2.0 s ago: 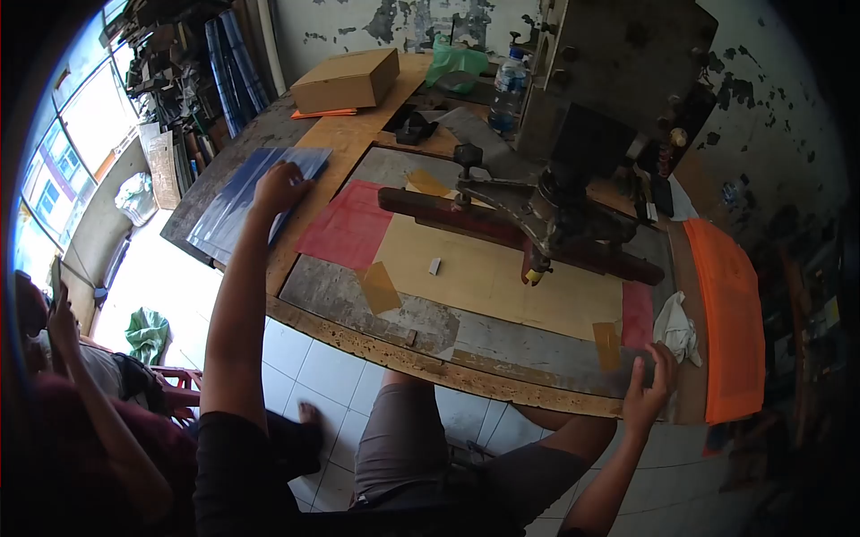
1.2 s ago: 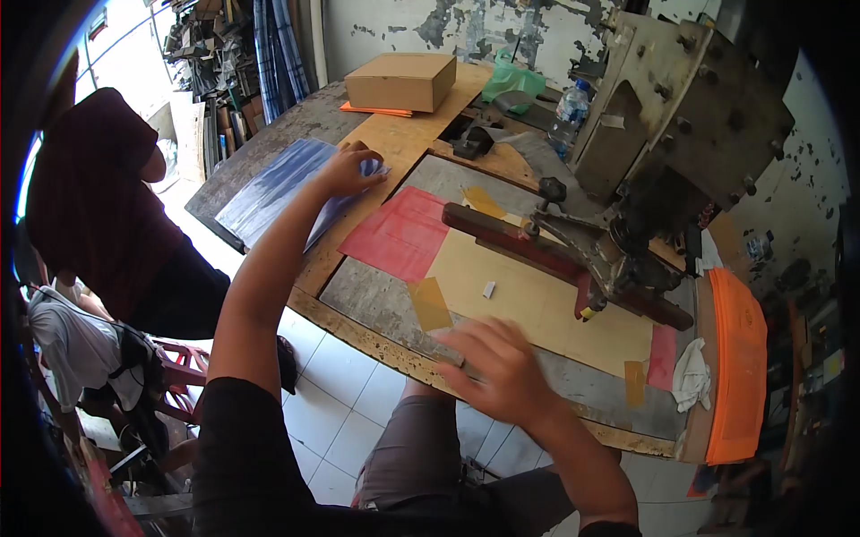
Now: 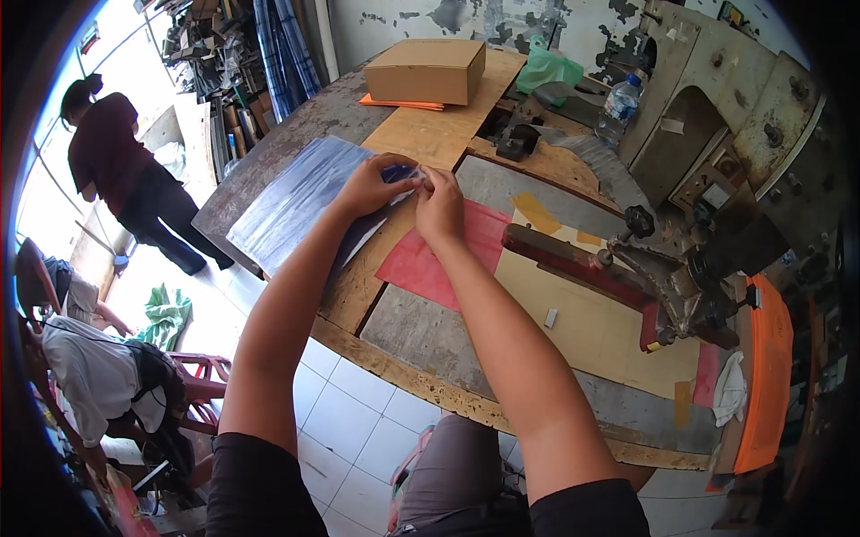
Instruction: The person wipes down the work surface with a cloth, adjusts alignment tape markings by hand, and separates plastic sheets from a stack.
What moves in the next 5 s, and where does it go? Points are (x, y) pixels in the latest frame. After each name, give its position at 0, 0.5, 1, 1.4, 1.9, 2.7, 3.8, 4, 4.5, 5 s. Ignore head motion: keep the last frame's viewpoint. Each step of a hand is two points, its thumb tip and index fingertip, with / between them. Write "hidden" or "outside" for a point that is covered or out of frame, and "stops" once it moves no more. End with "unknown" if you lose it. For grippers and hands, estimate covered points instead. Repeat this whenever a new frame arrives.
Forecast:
white cloth: (730, 389) (730, 389) (730, 389) (730, 389) (730, 389) (730, 389) (730, 389) (729, 384) (648, 390) (599, 357)
clear plastic sheet: (313, 207) (311, 208) (309, 208) (310, 211) (322, 214) (453, 369) (630, 452) (640, 441) (637, 433) (633, 434)
left hand: (415, 183)/(412, 166) (415, 187)/(413, 167) (415, 186)/(412, 168) (412, 184)/(408, 163) (330, 299)/(312, 287) (323, 248)/(324, 241) (576, 486)/(602, 454) (591, 483)/(620, 447) (601, 482)/(626, 446) (601, 485)/(624, 450)
right hand: (418, 187)/(422, 166) (420, 191)/(422, 170) (422, 192)/(422, 170) (419, 191)/(424, 168) (410, 186)/(422, 182) (560, 452)/(573, 430) (669, 469)/(673, 458) (733, 403)/(752, 388) (663, 420)/(670, 401) (624, 384)/(621, 364)

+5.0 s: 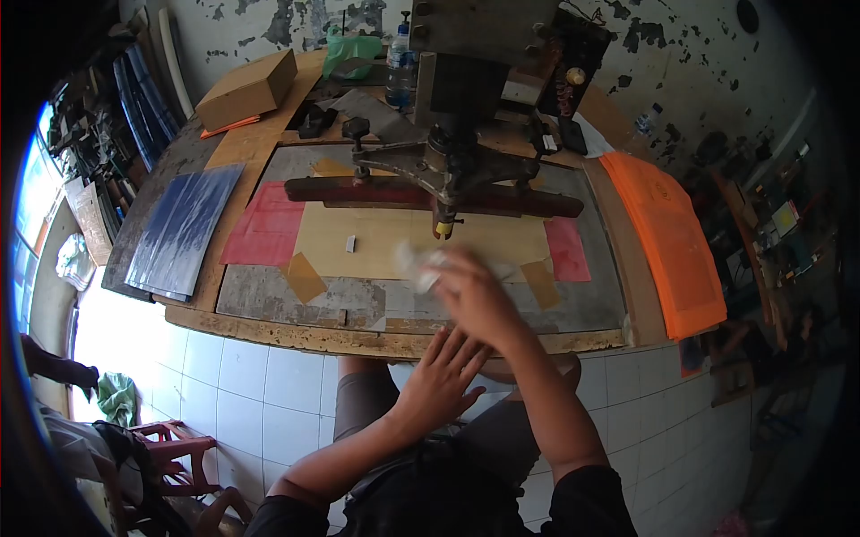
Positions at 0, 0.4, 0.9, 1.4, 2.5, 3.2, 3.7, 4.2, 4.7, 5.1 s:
white cloth: (427, 268) (530, 248) (497, 298) (520, 286) (484, 306) (538, 318) (486, 322) (509, 309) (465, 335) (586, 334)
clear plastic sheet: (492, 328) (497, 322) (493, 327) (475, 331) (475, 320) stops
left hand: (483, 389)/(486, 345) (480, 387)/(488, 335) (485, 385)/(489, 336) (444, 321)/(442, 268) (450, 337)/(423, 245) (430, 307)/(429, 253) (429, 322)/(438, 286) (434, 314)/(436, 273) (432, 307)/(438, 264) (434, 301)/(435, 261)
right hand: (445, 279)/(433, 261) (519, 268)/(514, 249) (519, 314)/(512, 294) (515, 302)/(514, 279) (504, 330)/(494, 308) (537, 345)/(539, 325) (479, 344)/(478, 322) (505, 337)/(501, 314) (466, 366)/(456, 347) (583, 354)/(582, 342)

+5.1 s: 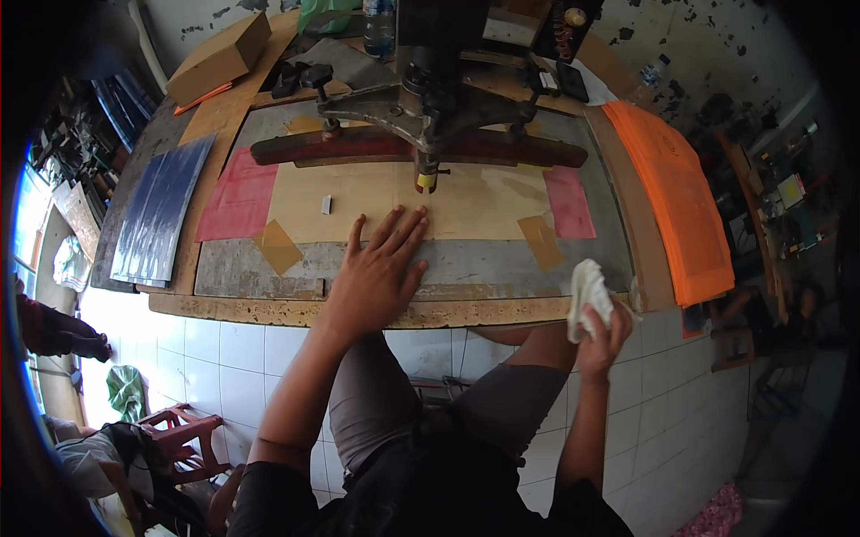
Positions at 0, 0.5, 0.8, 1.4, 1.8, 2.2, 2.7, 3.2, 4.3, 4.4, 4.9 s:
white cloth: (590, 298) (456, 318) (608, 287) (605, 219) (618, 224) (618, 224) (624, 229) (520, 255) (458, 215) (436, 238) (520, 221)
clear plastic sheet: (469, 283) (469, 283) (469, 283) (480, 296) (496, 370) (493, 330) (491, 297) (487, 287) stops
left hand: (420, 264)/(420, 219) (418, 263)/(422, 214) (425, 270)/(424, 223) (432, 313)/(422, 264) (431, 445)/(421, 402) (446, 332)/(433, 287) (424, 329)/(415, 288) (458, 341)/(455, 297) (440, 337)/(440, 299) stops
right hand: (587, 319)/(586, 306) (464, 336)/(457, 319) (614, 302)/(620, 284) (604, 248)/(613, 224) (570, 371)/(568, 361) (585, 252)/(589, 233) (640, 240)/(633, 230) (508, 275)/(526, 230) (461, 238)/(458, 206) (440, 265)/(430, 235) (519, 244)/(520, 213)

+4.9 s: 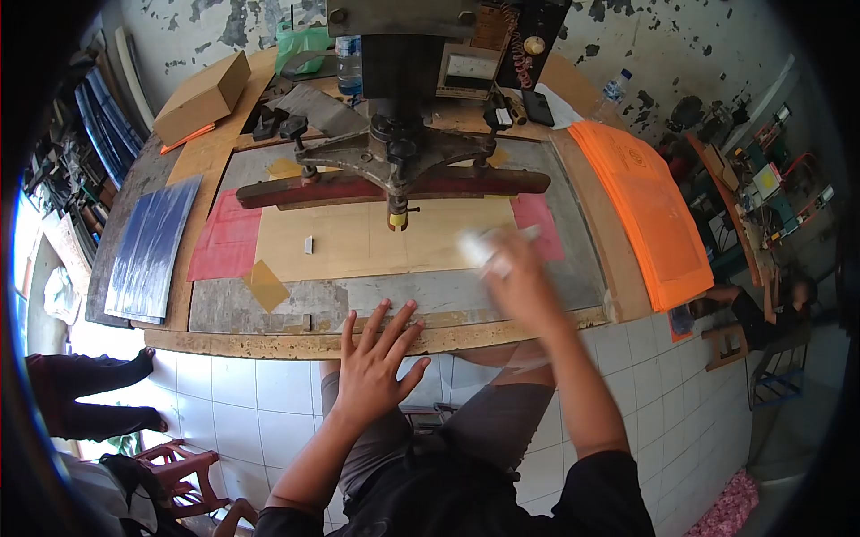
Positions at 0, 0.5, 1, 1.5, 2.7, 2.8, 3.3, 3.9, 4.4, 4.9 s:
white cloth: (486, 250) (448, 310) (441, 307) (566, 241) (436, 343) (495, 325) (472, 349) (511, 335) (597, 243) (597, 243)
clear plastic sheet: (460, 313) (460, 313) (460, 313) (471, 318) (459, 294) (459, 295) (459, 295) (459, 295) (460, 301) (440, 327)
left hand: (424, 358)/(418, 326) (422, 361)/(417, 326) (421, 348)/(393, 289) (425, 346)/(416, 300) (422, 300)/(414, 255) (422, 300)/(409, 251) (437, 311)/(405, 247) (436, 311)/(404, 249) (416, 333)/(383, 259) (390, 345)/(382, 289)
right hand: (490, 271)/(489, 241) (470, 328)/(465, 297) (448, 331)/(440, 296) (556, 257)/(563, 236) (441, 369)/(433, 335) (489, 347)/(496, 314) (476, 377)/(464, 352) (521, 353)/(508, 336) (562, 274)/(574, 237) (497, 341)/(474, 323)

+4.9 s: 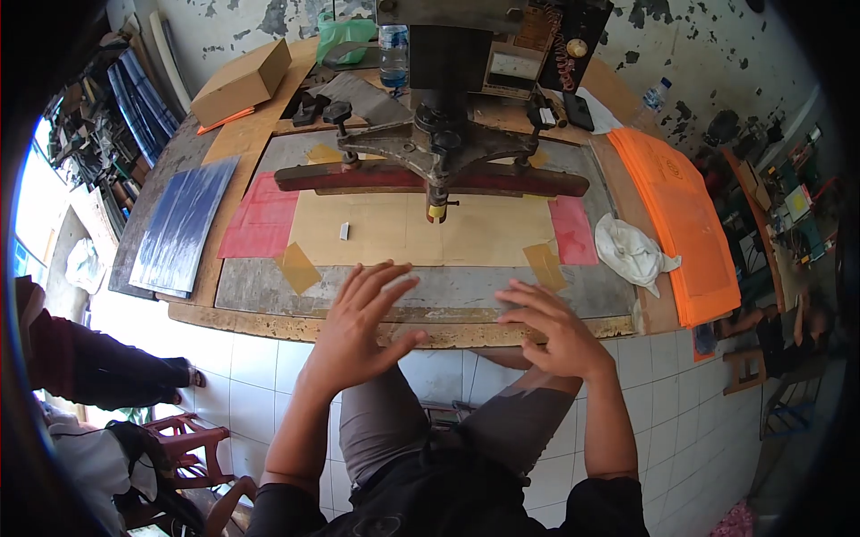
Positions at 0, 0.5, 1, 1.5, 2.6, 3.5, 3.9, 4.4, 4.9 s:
clear plastic sheet: (470, 322) (455, 291) (447, 288) (446, 286) (437, 281) (435, 272) stops
left hand: (419, 336)/(416, 279) (396, 290)/(399, 251) (382, 273)/(387, 247) (380, 264)/(379, 236) (368, 247)/(371, 228) (364, 253)/(368, 236) (335, 295)/(336, 274) stops
right hand: (526, 342)/(504, 322) (509, 260)/(502, 244) (527, 249)/(522, 230) (521, 249)/(519, 220) (522, 254)/(519, 226) (520, 259)/(520, 232) (545, 274)/(546, 259) (554, 269)/(553, 265) (554, 270)/(553, 267)

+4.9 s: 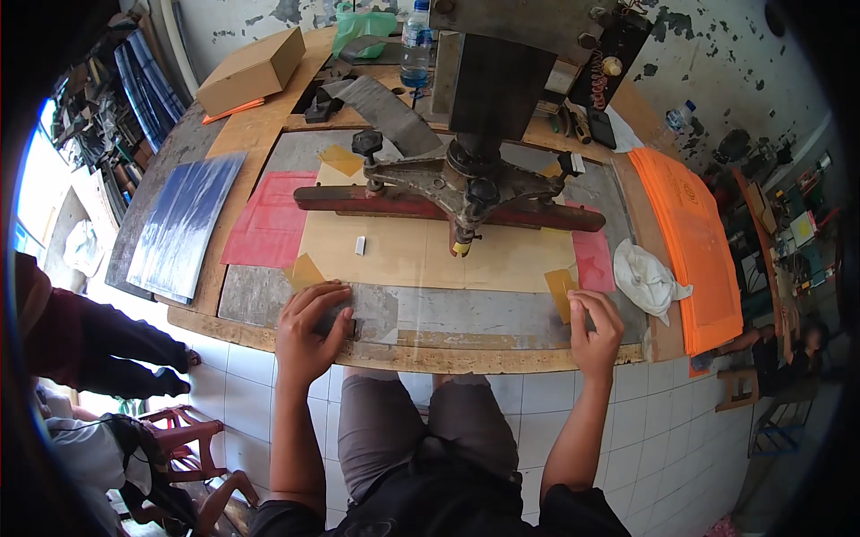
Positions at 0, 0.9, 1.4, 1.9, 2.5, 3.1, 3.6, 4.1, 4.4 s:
left hand: (345, 312)/(346, 294) (357, 286)/(350, 262) (372, 222)/(362, 192) (372, 232)/(364, 204) (391, 240)/(392, 214) (419, 266)/(422, 229) (422, 277)/(428, 232) stops
right hand: (575, 301)/(574, 297) (546, 285)/(555, 257) (531, 229)/(539, 212) (539, 238)/(543, 231) (523, 250)/(524, 240) (506, 261)/(505, 234) (487, 275)/(485, 236) (476, 287)/(478, 238) (498, 284)/(504, 238)

